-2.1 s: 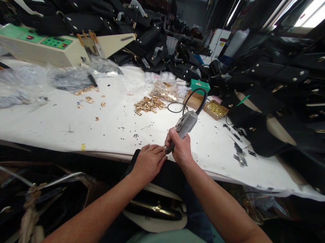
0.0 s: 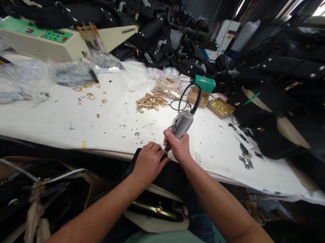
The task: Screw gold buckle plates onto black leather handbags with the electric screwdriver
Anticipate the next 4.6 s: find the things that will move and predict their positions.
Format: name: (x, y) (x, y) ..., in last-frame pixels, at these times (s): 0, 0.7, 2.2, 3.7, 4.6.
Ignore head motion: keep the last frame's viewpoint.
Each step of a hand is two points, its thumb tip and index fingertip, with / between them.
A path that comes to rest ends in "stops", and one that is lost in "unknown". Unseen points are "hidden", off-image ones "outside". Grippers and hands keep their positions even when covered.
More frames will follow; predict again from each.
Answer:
grey electric screwdriver: (180, 126) (175, 128) (157, 130) (186, 123) (181, 128)
black handbag with cream lining: (158, 191) (160, 192) (161, 191) (166, 187) (165, 189)
right hand: (164, 131)/(165, 137) (159, 134)/(165, 140) (150, 144)/(159, 144) (176, 127)/(173, 136) (169, 135)/(173, 141)

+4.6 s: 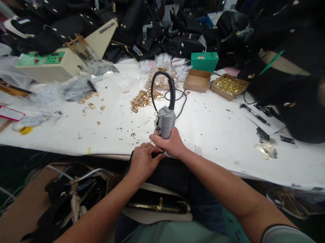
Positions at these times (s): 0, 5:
grey electric screwdriver: (165, 126) (175, 138)
right hand: (149, 136)/(157, 141) (128, 143)/(126, 145)

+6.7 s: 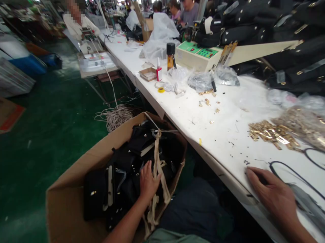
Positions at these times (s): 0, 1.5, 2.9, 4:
large cardboard box: (117, 182) (134, 179) (133, 154) (120, 179)
knotted beige strap: (157, 159) (157, 159) (157, 159) (161, 180)
left hand: (161, 172)/(154, 162) (230, 188)/(230, 178) (181, 130)/(179, 126) (160, 201)/(164, 197)
right hand: (249, 173)/(248, 171) (260, 174)/(252, 171) (253, 169)/(248, 168) (262, 175)/(254, 171)

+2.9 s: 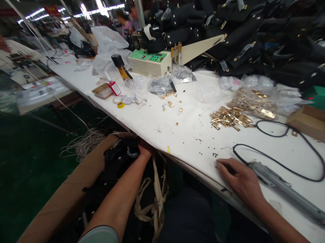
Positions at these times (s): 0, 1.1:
large cardboard box: (99, 196) (87, 239)
knotted beige strap: (155, 196) (162, 230)
left hand: (156, 142)/(152, 138) (149, 237)/(154, 228)
right hand: (220, 166)/(217, 165) (228, 170)/(222, 167)

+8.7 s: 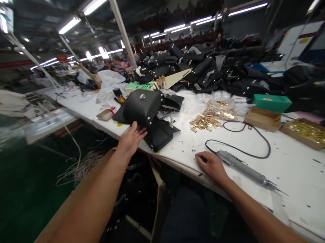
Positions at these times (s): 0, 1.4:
black leather handbag: (142, 109) (160, 106)
left hand: (137, 124)/(138, 124) (131, 167)/(134, 169)

